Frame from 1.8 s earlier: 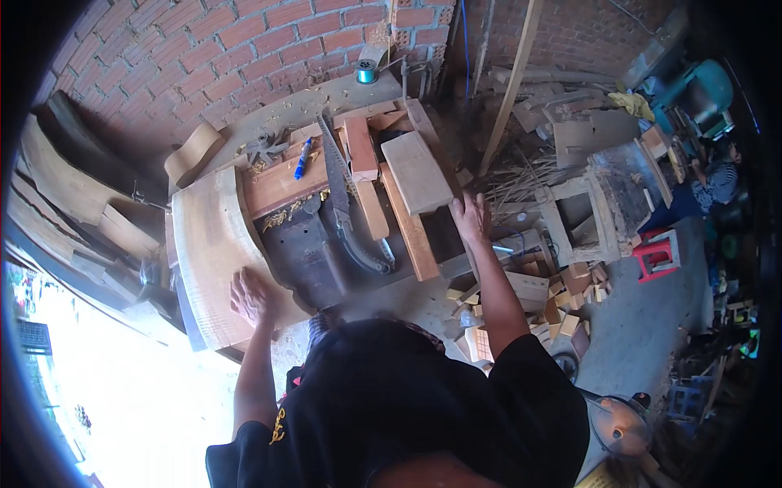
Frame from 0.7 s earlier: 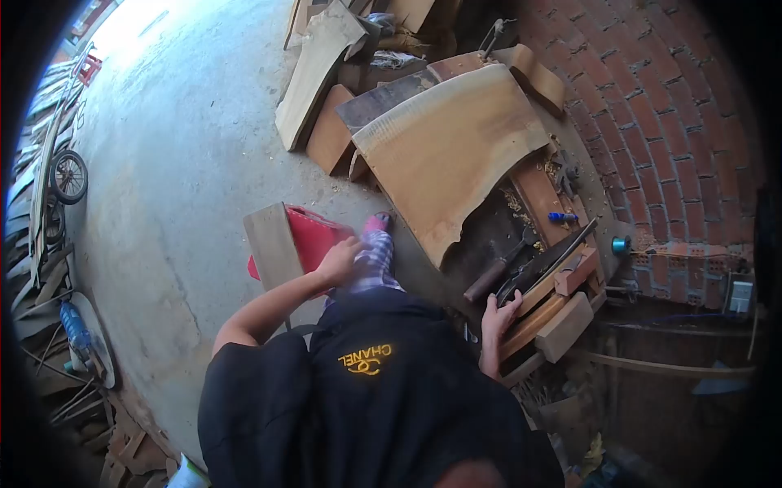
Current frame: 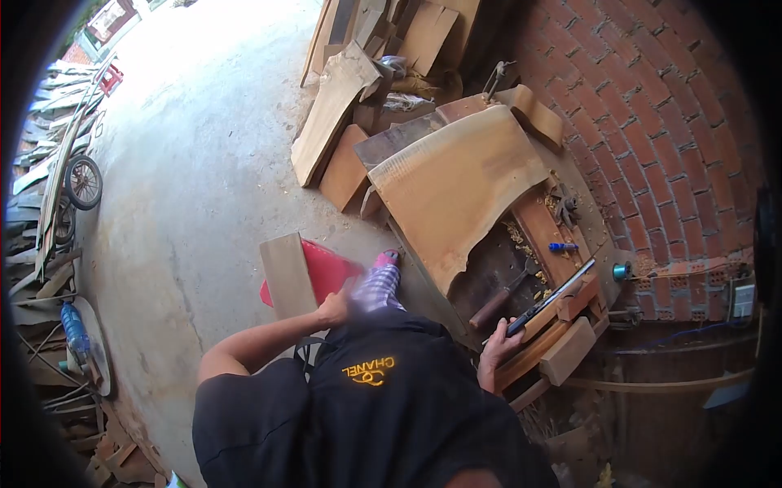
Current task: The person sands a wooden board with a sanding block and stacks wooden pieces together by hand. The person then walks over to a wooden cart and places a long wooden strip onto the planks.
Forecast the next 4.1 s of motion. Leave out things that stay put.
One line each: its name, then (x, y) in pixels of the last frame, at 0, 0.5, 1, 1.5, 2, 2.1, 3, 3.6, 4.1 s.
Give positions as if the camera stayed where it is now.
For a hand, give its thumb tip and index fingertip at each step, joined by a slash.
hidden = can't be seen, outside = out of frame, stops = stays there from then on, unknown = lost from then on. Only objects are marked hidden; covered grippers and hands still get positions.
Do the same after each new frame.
hand saw with black handle: (540, 305) (532, 276) (532, 248) (537, 220) (565, 261) (563, 263) (556, 273) stops
wide golden live-edge wood slab: (455, 189) (455, 189) (455, 189) (455, 189) (468, 181) (464, 188) (464, 194) (452, 146) (351, 108)
left hand: (370, 309)/(351, 298) (356, 295)/(346, 293) (342, 272)/(341, 273) (361, 220)/(353, 229) (423, 150)/(420, 134) (431, 147)/(426, 132) (455, 118)/(441, 129) (392, 81)/(380, 103) (217, 69)/(255, 82)
right hand: (505, 320)/(513, 320) (491, 318)/(502, 314) (501, 278)/(508, 282) (509, 243)/(517, 246) (525, 264)/(537, 277) (521, 265)/(533, 282) (501, 198)/(502, 202) (471, 194)/(480, 185) (380, 186)/(388, 171)

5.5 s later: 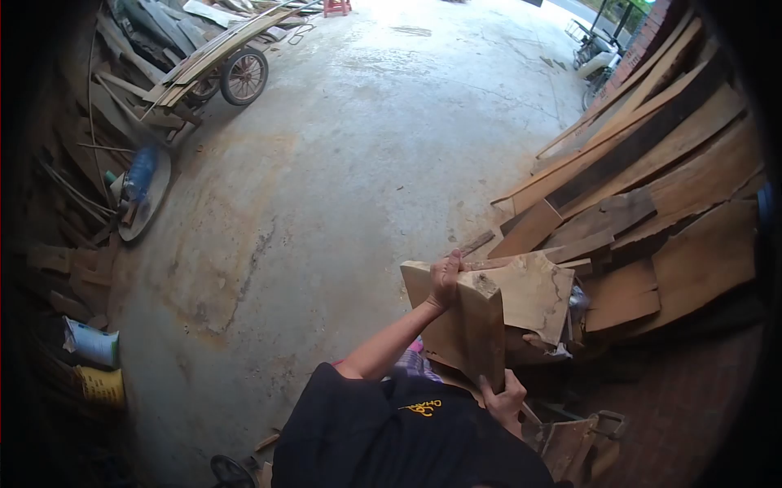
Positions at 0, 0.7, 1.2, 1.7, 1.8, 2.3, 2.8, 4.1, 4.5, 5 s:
wide golden live-edge wood slab: (464, 323) (409, 260) (427, 225) (473, 203) (479, 203) (498, 210) (512, 225) (516, 231) stops
pale flared slab with jagged edge: (528, 296) (528, 296) (528, 296) (528, 296) (528, 296) (528, 296) (528, 296) (520, 284) (514, 286) (463, 251)
left hand: (453, 250)/(461, 275) (385, 204)/(391, 216) (336, 198)/(335, 206) outside outside (575, 29)/(586, 43) (529, 125)/(524, 136) (482, 156)/(478, 157) (473, 154)/(470, 156) (432, 158)/(429, 161)
right hand: (482, 378)/(495, 373) (428, 268)/(440, 266) (437, 222)/(445, 220) (481, 198)/(488, 198) (486, 195)/(494, 196) (509, 200)/(517, 205) (527, 225)/(533, 229) (568, 280)/(576, 295) (562, 264)/(566, 280) (476, 225)/(481, 236)

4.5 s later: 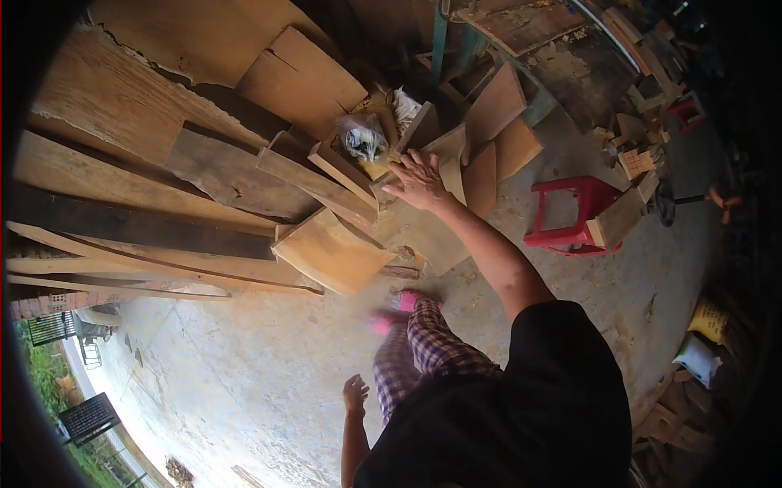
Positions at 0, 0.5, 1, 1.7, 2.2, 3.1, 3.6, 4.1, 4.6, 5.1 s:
pale flared slab with jagged edge: (428, 210) (474, 295) (492, 319) (488, 316) (496, 277) (491, 267) (498, 278) (497, 287) (496, 278) (491, 267)
narrow light yellow board: hidden (437, 220) (437, 220) (437, 220) (437, 220) (453, 249) (459, 265) (455, 260) (454, 256) (441, 225)
left hand: (358, 378)/(358, 375) (405, 397)/(403, 394) (437, 419)/(440, 417) (498, 327)/(482, 317) (504, 270)/(493, 270) (503, 257)/(495, 259) (505, 262)/(497, 265) (512, 277)/(503, 279) (510, 273)/(502, 275) (507, 268)/(499, 269)
right hand: (388, 187)/(393, 166) (482, 319)/(484, 302) (503, 353)/(507, 336) (496, 325)/(493, 317) (519, 223)/(513, 216) (480, 236)/(478, 226) (492, 269)/(477, 253) (491, 281)/(467, 271) (482, 238)/(467, 242) (447, 196)/(433, 185)

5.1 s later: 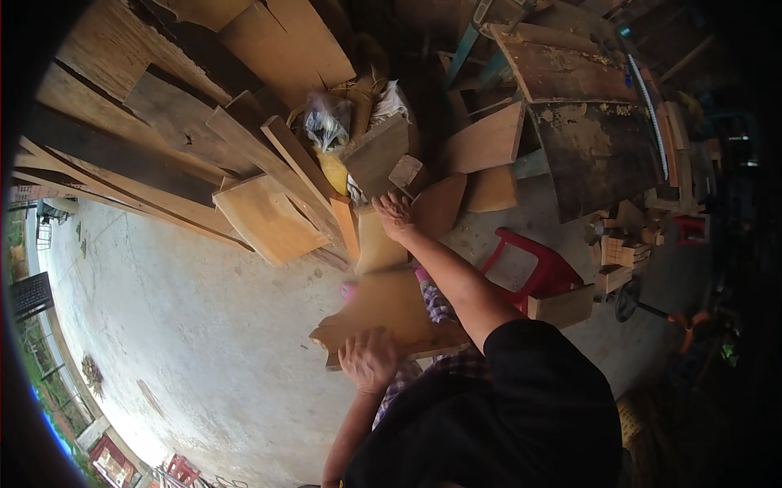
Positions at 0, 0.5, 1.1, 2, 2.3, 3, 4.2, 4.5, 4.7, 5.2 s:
pale flared slab with jagged edge: (385, 317) (386, 303) (393, 297) (396, 306) (398, 305) (403, 299) (396, 291) stops
reddish-brown board with rounded corner: (440, 205) (440, 205) (453, 237) (460, 240) (469, 241) (482, 228) (496, 206) stops
square wooden post: (409, 176) (409, 176) (409, 176) (409, 176) (409, 176) (409, 176) (409, 176) (409, 176) (419, 185) (447, 190)
left hand: (389, 335)/(382, 332) (381, 314)/(374, 309) (378, 311)/(373, 308) (379, 317)/(374, 317) (378, 315)/(372, 317) (377, 307)/(372, 313) (371, 294)/(367, 301) (373, 297)/(368, 301) (374, 297)/(371, 300) (372, 303)/(370, 303)
right hand: (384, 219)/(374, 201) (407, 212)/(404, 199) (449, 235)/(450, 234) (477, 243)/(476, 237) (483, 244)/(482, 239) (486, 214)/(484, 212) (435, 203)/(437, 186) (405, 181)/(402, 159) (404, 191)/(399, 161) (446, 195)/(455, 162)

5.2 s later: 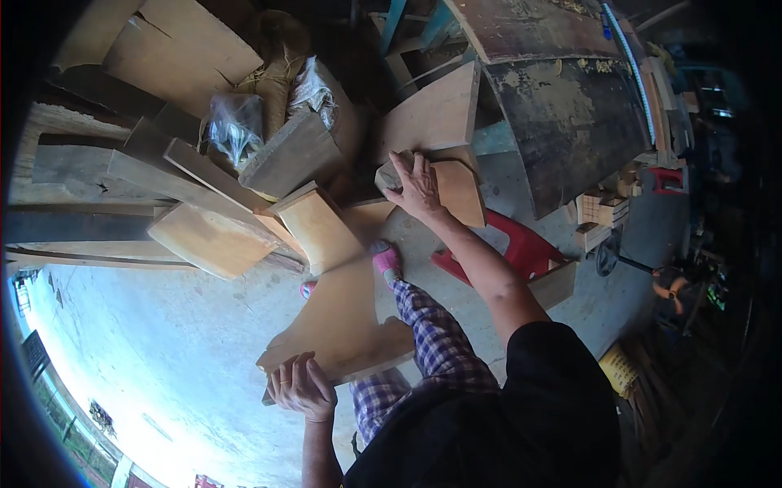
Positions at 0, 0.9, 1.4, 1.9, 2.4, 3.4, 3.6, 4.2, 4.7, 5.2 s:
pale flared slab with jagged edge: (336, 327) (332, 324) (329, 320) (324, 319) (308, 291) (294, 218) (286, 216) stops
reddish-brown board with rounded corner: (455, 193) (446, 188) (435, 194) (429, 167) (433, 168) (433, 168) (433, 168) (433, 168) hidden hidden
square wooden post: (391, 179) (356, 172) (356, 172) (356, 172) (356, 172) (356, 172) (356, 172) (356, 172) hidden hidden
left hand: (308, 361)/(308, 356) (300, 349)/(303, 347) (304, 352)/(306, 351) (299, 352)/(303, 354) (271, 286)/(276, 294) (288, 220)/(252, 194) (347, 323)/(328, 311) (417, 398)/(415, 398) (428, 451)/(439, 436) (429, 458)/(438, 438)
right hand: (388, 190)/(393, 150) (460, 216)/(482, 201) (448, 203)/(456, 204) (452, 169)/(458, 164) (454, 217)/(457, 199) (436, 273)/(439, 264) (448, 280)/(450, 270) (430, 277)/(428, 265) (420, 396)/(414, 387) (369, 435)/(364, 428)

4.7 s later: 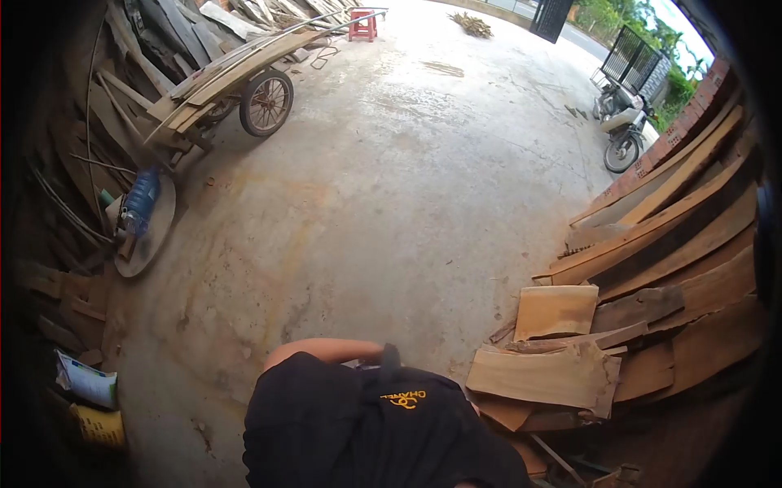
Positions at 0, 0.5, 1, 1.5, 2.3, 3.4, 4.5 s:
left hand: (400, 356)/(381, 367) (362, 334)/(352, 349) (320, 265)/(306, 286) (257, 198)/(257, 201) (217, 135)/(217, 143) (208, 88)/(203, 85) (207, 88)/(202, 88)
right hand: (461, 393)/(463, 391) (446, 320)/(447, 319) (421, 221)/(423, 223) (322, 169)/(326, 171) (270, 106)/(274, 108) (243, 59)/(245, 62) (261, 50)/(263, 52)

